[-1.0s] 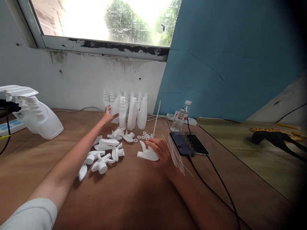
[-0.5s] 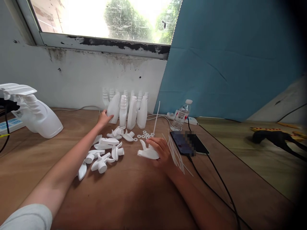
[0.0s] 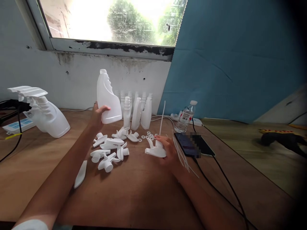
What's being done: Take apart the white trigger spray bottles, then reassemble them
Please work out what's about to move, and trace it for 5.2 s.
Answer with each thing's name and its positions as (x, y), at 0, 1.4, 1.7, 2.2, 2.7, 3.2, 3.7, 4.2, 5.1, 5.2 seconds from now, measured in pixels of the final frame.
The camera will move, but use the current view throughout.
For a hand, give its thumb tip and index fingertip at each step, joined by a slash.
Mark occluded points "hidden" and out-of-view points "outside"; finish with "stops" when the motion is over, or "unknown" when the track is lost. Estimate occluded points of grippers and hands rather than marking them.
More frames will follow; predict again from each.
white plastic bottle: (108, 100) (143, 150) (142, 150) (135, 151) (129, 154) stops
white trigger spray head with tube: (156, 150) (257, 62) (160, 99) (131, 119) (134, 119) (134, 120) stops
left hand: (109, 108)/(107, 100) (140, 168)/(138, 146) (142, 167)/(133, 142) (143, 160)/(129, 134) (142, 119)/(142, 117) (139, 122)/(139, 119) (139, 123)/(139, 119) (139, 124)/(137, 121) stops
right hand: (156, 150)/(157, 140) (228, 81)/(208, 92) (150, 106)/(150, 107) (132, 127)/(128, 131) (139, 128)/(129, 138) (136, 134)/(130, 134) (133, 133)/(130, 141) (134, 133)/(129, 138) (133, 134)/(130, 136) (131, 134)/(130, 138)

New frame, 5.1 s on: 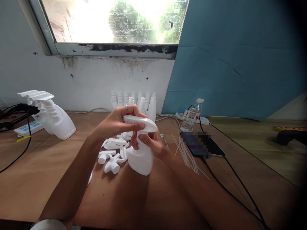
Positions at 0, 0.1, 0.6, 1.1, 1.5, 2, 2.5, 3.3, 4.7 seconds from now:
white plastic bottle: (141, 156) (140, 156) (143, 156) (146, 158) (104, 121) (72, 126) stops
white trigger spray head with tube: (142, 123) (141, 123) (142, 124) (154, 116) (101, 95) (59, 101) (56, 99) stops
white trigger spray head: (85, 176) (85, 176) (85, 176) (85, 176) (85, 176) (85, 176) (85, 176) (146, 171) (141, 159)
small white ring gasket: hidden hidden hidden hidden hidden hidden hidden (160, 147) (143, 156)
left hand: (145, 127)/(142, 122) (145, 127)/(144, 122) (117, 106)/(120, 116) (138, 166)/(137, 147) (104, 138)/(98, 128) (75, 135)/(65, 134) (77, 138)/(70, 140) (144, 178)/(146, 162) (146, 162)/(142, 162)
right hand: (140, 135)/(136, 137) (138, 135)/(137, 139) (134, 137)/(129, 137) (144, 127)/(138, 127) (156, 126)/(151, 110) (168, 139)/(164, 139) (160, 146)/(157, 143) (162, 147)/(158, 147) (148, 160)/(143, 158)

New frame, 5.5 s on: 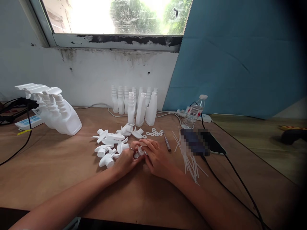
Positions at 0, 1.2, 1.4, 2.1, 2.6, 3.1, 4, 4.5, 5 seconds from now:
thin white dip tube: hidden (176, 137) (178, 137) (171, 138) (180, 141) (174, 141) (186, 162) (174, 134) (161, 130)
left hand: (142, 156)/(140, 144) (146, 158)/(145, 152) (146, 159)/(146, 152) (146, 159)/(146, 155) (146, 160)/(146, 157) stops
right hand: (147, 156)/(138, 148) (177, 143)/(179, 146) (177, 144)/(180, 147) (154, 145)/(152, 146) (151, 148)/(149, 151) (148, 151)/(147, 152) (151, 159)/(146, 160) (149, 150)/(149, 154) (144, 147)/(146, 153)

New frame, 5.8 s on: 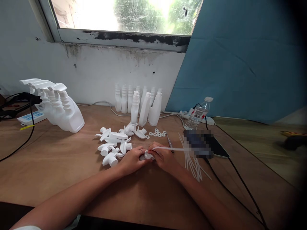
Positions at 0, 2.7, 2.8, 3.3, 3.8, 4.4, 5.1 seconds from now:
white trigger spray head: (148, 155) hidden outside (170, 110) (164, 109) stops
white plastic bottle: (135, 109) (153, 139) (155, 140) (155, 144) stops
thin white dip tube: (177, 149) hidden (226, 103) hidden hidden hidden hidden
left hand: (151, 159)/(148, 159) (147, 151)/(150, 134) (148, 153)/(151, 136) (149, 149)/(150, 131) (166, 107)/(163, 104) (166, 108)/(165, 106) (164, 108)/(162, 106)

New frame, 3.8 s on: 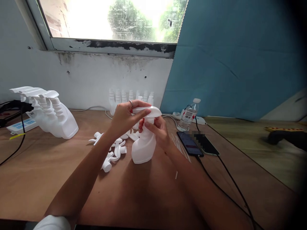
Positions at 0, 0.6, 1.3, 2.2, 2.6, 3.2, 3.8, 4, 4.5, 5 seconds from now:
white trigger spray head: (149, 113) (150, 114) (148, 114) (147, 112) (148, 114) (154, 107) (64, 93) (62, 95) (57, 96) (59, 96)
white plastic bottle: (144, 147) (144, 147) (144, 146) (142, 145) (144, 135) (144, 145) (80, 120) (76, 122) (73, 122) (75, 124)
left hand: (153, 110)/(151, 108) (153, 111)/(153, 109) (151, 112)/(150, 110) (149, 111)/(148, 110) (182, 167)/(176, 167) (145, 154)/(139, 137) (85, 126)/(70, 119) (81, 128)/(67, 121) (82, 127)/(62, 123) (121, 130)/(120, 123)
right hand: (148, 122)/(147, 119) (144, 122)/(147, 114) (146, 122)/(145, 118) (143, 119)/(142, 120) (137, 123)/(141, 126) (138, 116)/(145, 123) (164, 131)/(165, 130) (164, 136)/(164, 136) (160, 143)/(156, 143) (145, 155)/(142, 146)

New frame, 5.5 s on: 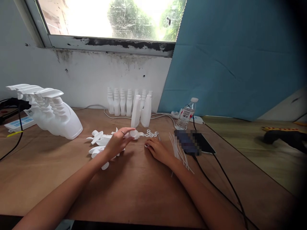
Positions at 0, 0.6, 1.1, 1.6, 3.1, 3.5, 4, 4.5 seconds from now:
white trigger spray head: (130, 134) (143, 154) stops
small white ring gasket: (146, 146) (144, 144) (141, 150) stops
thin white dip tube: hidden hidden hidden hidden (175, 154) (175, 153) (173, 128) (168, 130)
left hand: (132, 137)/(135, 130) (142, 159)/(142, 147) (142, 158)/(139, 156) (141, 157)/(140, 156) (141, 158)/(141, 152) (141, 158)/(141, 151) stops
right hand: (148, 146)/(145, 147) (149, 144)/(147, 146) (146, 154)/(142, 155) (144, 155)/(141, 155) (174, 146)/(171, 144) (171, 147)/(172, 149) (170, 129)/(173, 128) (159, 134)/(157, 135)

